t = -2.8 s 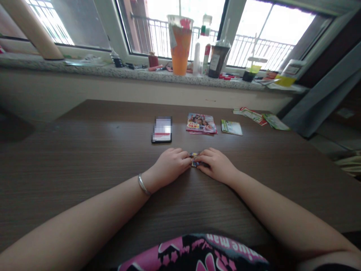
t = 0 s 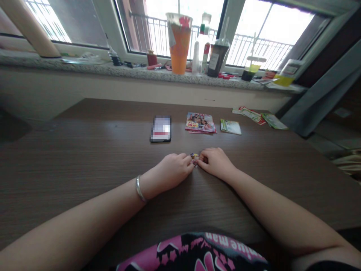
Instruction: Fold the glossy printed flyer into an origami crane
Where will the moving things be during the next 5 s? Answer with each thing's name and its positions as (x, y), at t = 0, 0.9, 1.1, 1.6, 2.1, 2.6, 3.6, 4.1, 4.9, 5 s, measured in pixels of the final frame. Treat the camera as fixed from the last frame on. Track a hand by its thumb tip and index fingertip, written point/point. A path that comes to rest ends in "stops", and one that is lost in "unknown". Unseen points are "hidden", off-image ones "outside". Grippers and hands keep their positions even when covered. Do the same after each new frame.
left hand: (187, 169)/(190, 167) (187, 170)/(193, 167) (187, 170)/(193, 166) (188, 170)/(191, 168) (185, 170)/(187, 169) (185, 172)/(184, 173) (186, 167)/(186, 167) (188, 165)/(188, 163) (191, 166)/(192, 156) (190, 167)/(192, 156)
right hand: (197, 161)/(202, 163) (200, 162)/(203, 162) (201, 163)/(198, 164) (200, 165)/(198, 166) (203, 165)/(201, 167) (203, 167)/(201, 167) (203, 161)/(201, 164) (200, 165)/(196, 158) (199, 162)/(197, 155) (200, 159)/(198, 157)

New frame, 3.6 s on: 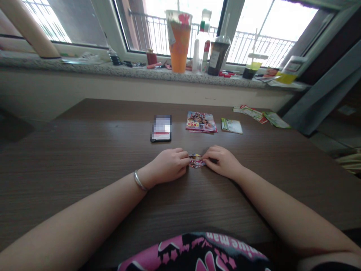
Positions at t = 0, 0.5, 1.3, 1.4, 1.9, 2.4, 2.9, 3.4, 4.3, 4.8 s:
left hand: (187, 166)/(187, 166) (189, 164)/(189, 162) (191, 165)/(193, 155) (190, 165)/(192, 155) (188, 161)/(191, 154) (189, 163)/(193, 159) (194, 168)/(192, 163) (191, 165)/(195, 162) (191, 165)/(190, 164) (191, 166)/(189, 166)
right hand: (204, 160)/(202, 162) (201, 164)/(197, 157) (200, 161)/(197, 154) (201, 157)/(199, 156) (204, 157)/(203, 157) (204, 160)/(203, 162) (202, 161)/(201, 163) (201, 162)/(200, 162) (199, 168)/(198, 165) (198, 168)/(197, 166)

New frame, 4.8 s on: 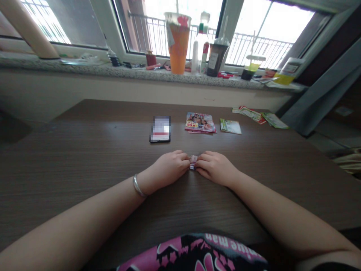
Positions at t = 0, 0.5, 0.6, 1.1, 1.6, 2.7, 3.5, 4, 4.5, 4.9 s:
right hand: (196, 170)/(195, 167) (195, 169)/(195, 167) (195, 169)/(196, 168) (196, 165)/(197, 167) (196, 163)/(201, 165) (196, 163)/(203, 166) (197, 167)/(203, 169) (196, 167)/(202, 168) (196, 164)/(200, 165) (195, 164)/(200, 166)

